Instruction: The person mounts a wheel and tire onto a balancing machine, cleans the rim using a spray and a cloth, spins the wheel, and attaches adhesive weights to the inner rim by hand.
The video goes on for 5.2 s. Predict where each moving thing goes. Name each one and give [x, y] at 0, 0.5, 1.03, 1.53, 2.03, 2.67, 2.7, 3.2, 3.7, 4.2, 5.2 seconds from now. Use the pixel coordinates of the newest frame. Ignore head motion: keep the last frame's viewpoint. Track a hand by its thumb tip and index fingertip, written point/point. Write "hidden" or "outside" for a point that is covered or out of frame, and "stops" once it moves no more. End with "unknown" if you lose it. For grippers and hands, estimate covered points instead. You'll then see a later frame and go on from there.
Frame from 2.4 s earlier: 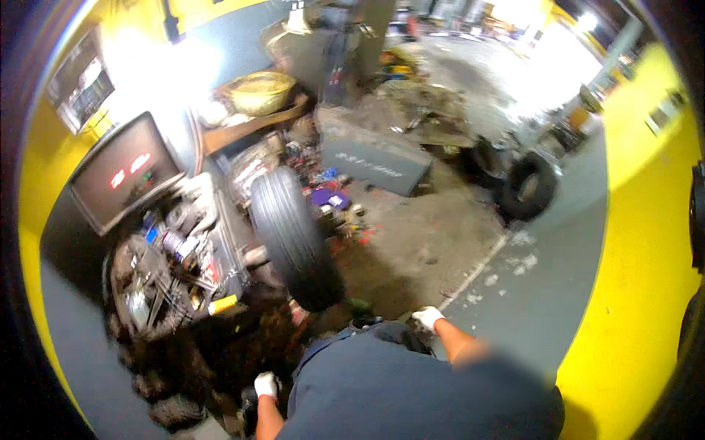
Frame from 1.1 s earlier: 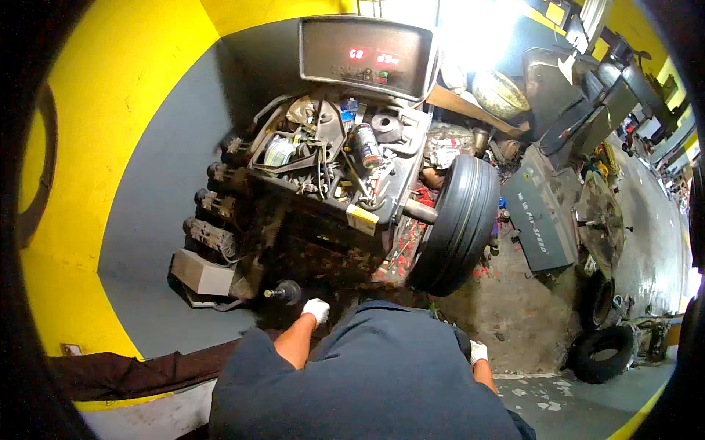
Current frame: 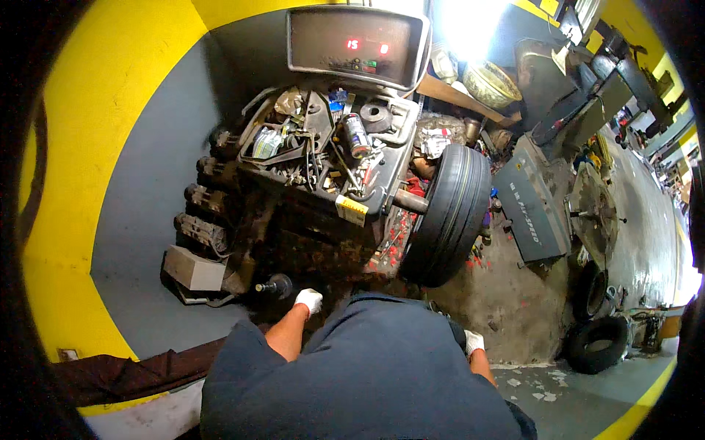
car wheel with black tire: [447, 216] [447, 216] [437, 209] [433, 202] [438, 194] [440, 200] [441, 200] [443, 200] [446, 203] [452, 206] [452, 201]
left hand: [327, 294]/[328, 295] [322, 297]/[323, 298] [312, 285]/[314, 284] [345, 217]/[345, 214] [355, 212]/[348, 206] [354, 208]/[348, 203] [354, 206]/[349, 203] [409, 164]/[413, 174] [402, 154]/[403, 160] [430, 175]/[435, 186] [430, 250]/[409, 250]
right hand: [468, 329]/[467, 330] [465, 245]/[479, 240] [487, 190]/[503, 192] [488, 190]/[506, 188] [483, 204]/[501, 199] [480, 210]/[498, 204] [479, 211]/[498, 206] [471, 226]/[492, 218] [472, 223]/[493, 215] [468, 229]/[490, 221] [466, 233]/[493, 233]

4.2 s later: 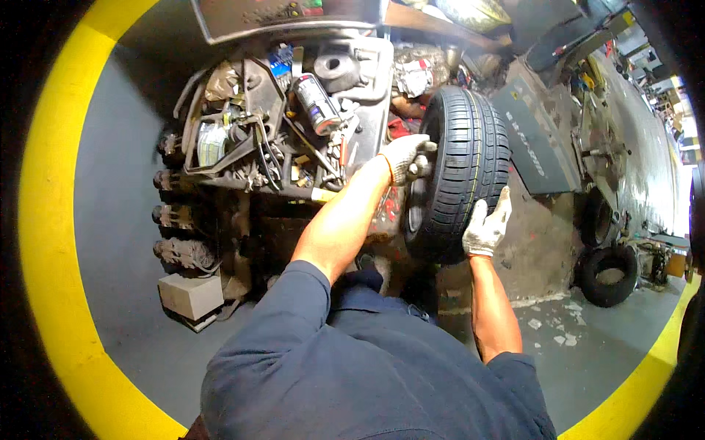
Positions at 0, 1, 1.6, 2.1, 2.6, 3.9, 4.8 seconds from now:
black aerosol spray can: [316, 104] [316, 104] [316, 104] [316, 104] [327, 92] [320, 244] [324, 234]
small dirty gray cloth: hidden [251, 176] [251, 176] [251, 176] [259, 169] [260, 203] [249, 194]
left hand: [421, 135]/[430, 148] [430, 211]/[406, 212] [395, 247]/[396, 253] [272, 206]/[269, 203] [252, 167]/[251, 165] [260, 198]/[260, 184] [252, 197]/[250, 187]
right hand: [481, 203]/[507, 190] [481, 214]/[511, 204] [488, 217]/[519, 208] [407, 157]/[416, 140] [318, 107]/[335, 92] [294, 242]/[298, 187] [295, 242]/[291, 194]

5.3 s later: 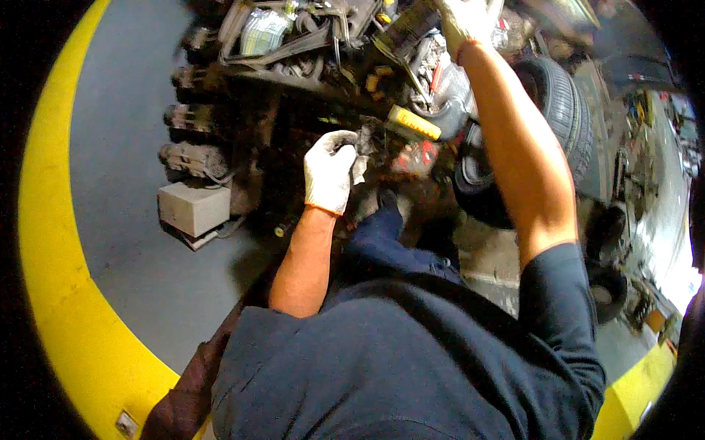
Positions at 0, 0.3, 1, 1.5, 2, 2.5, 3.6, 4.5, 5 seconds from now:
car wheel with black tire: [529, 141] [529, 141] [517, 125] [520, 127] stops
black aerosol spray can: [410, 27] [402, 25] [384, 20] stops
small dirty gray cloth: [363, 148] [428, 187] [461, 161] [462, 173] [460, 167] [466, 163] [466, 169] [463, 165] [421, 178]
left hand: [344, 153]/[346, 143] [428, 178]/[427, 174] [460, 161]/[452, 164] [458, 166]/[454, 165] [455, 163]/[450, 164] [458, 161]/[453, 161] [459, 161]/[452, 162] [457, 156]/[452, 158] [418, 161]/[418, 168]
right hand: outside [567, 94]/[579, 86] [577, 161]/[580, 154] [578, 175]/[581, 166] [576, 187]/[579, 177] [567, 188]/[576, 179] [564, 192]/[575, 183] [563, 190]/[572, 180] [560, 199]/[570, 187]

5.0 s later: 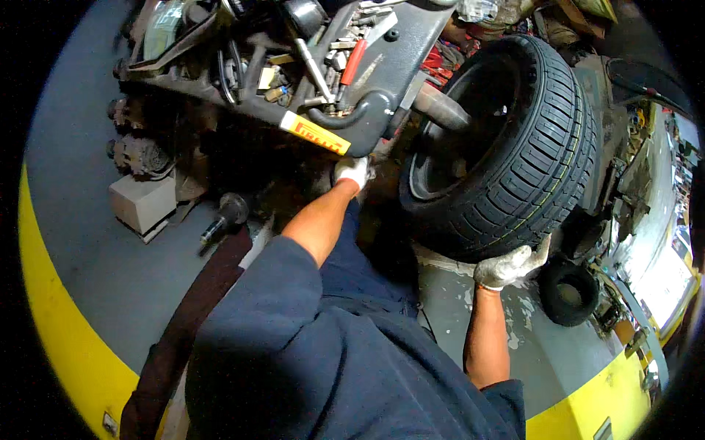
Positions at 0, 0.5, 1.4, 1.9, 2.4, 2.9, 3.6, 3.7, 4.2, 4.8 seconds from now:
car wheel with black tire: [498, 147] [489, 147] [497, 156] [497, 163] stops
small dirty gray cloth: [369, 173] [238, 173] [158, 92] stops
small adhesive wheel weight: hidden hidden hidden hidden [317, 197] [312, 323] [336, 313] [335, 320] [339, 331] [379, 293]
left hand: [368, 151]/[370, 158] [222, 145]/[232, 155] [292, 66]/[281, 62] [290, 66]/[286, 66] [303, 206]/[314, 195] [299, 336]/[309, 308] [322, 326]/[335, 306] [323, 328]/[333, 311] [322, 327]/[328, 325] [277, 249]/[283, 233]
right hand: [530, 250]/[548, 232] [537, 220]/[555, 212] [535, 212]/[558, 211] [529, 214]/[554, 215] [449, 257]/[474, 252] [311, 326]/[314, 315] [350, 315]/[340, 313] [343, 324]/[335, 320] [328, 348]/[332, 314] [367, 316]/[380, 281]

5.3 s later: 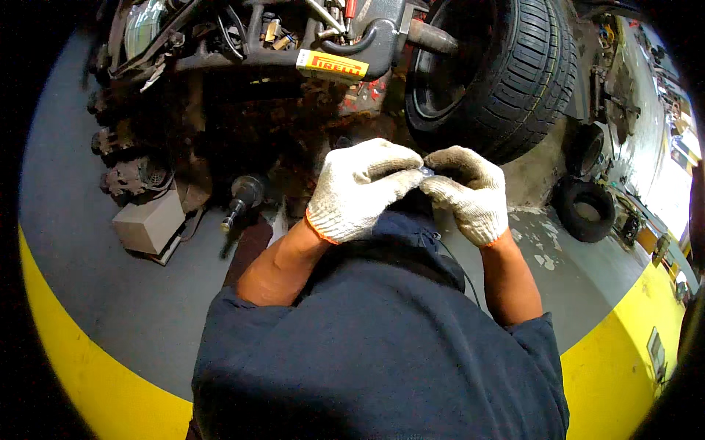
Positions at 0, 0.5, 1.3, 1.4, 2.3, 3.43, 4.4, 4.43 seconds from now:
car wheel with black tire: [491, 71] [485, 63] [485, 57] [486, 59] [495, 51] [460, 59] [490, 32] [482, 31]
small adhesive wheel weight: [426, 172] [411, 90] [440, 117] [441, 118] hidden hidden hidden hidden
left hand: [411, 176]/[416, 164] [404, 91]/[409, 88] [433, 114]/[438, 114] [433, 115]/[439, 115] [423, 96]/[423, 96] [405, 98]/[401, 102] [483, 54]/[456, 34] [471, 56]/[445, 38]
right hand: [425, 182]/[429, 162] [541, 102]/[571, 87] [572, 88]/[597, 79] [573, 90]/[598, 79] [531, 101]/[561, 86] [518, 131]/[533, 119] [487, 83]/[479, 80] [491, 78]/[480, 76]

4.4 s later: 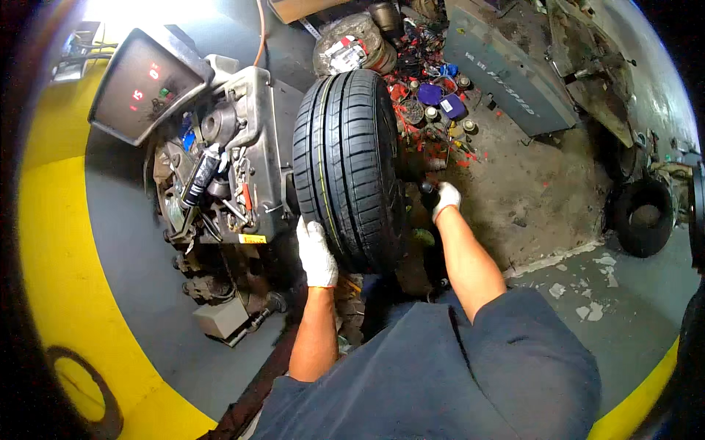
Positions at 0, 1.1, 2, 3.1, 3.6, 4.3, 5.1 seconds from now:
car wheel with black tire: [348, 172] [351, 206] [351, 206] [361, 187] [375, 184] [365, 200] [363, 187]
black balancer locking nut: [424, 181] [205, 130] hidden [191, 146] stops
left hand: [311, 224]/[303, 214] [282, 232]/[287, 227] [213, 231]/[218, 223] [324, 212]/[337, 211] [332, 184]/[355, 194] [309, 199]/[302, 190] [293, 205]/[316, 200]
right hand: [428, 176]/[422, 177] [221, 153]/[226, 140] [236, 155]/[231, 150] [410, 183]/[411, 178] [491, 119]/[497, 102] [280, 221]/[275, 187] [399, 183]/[391, 185]

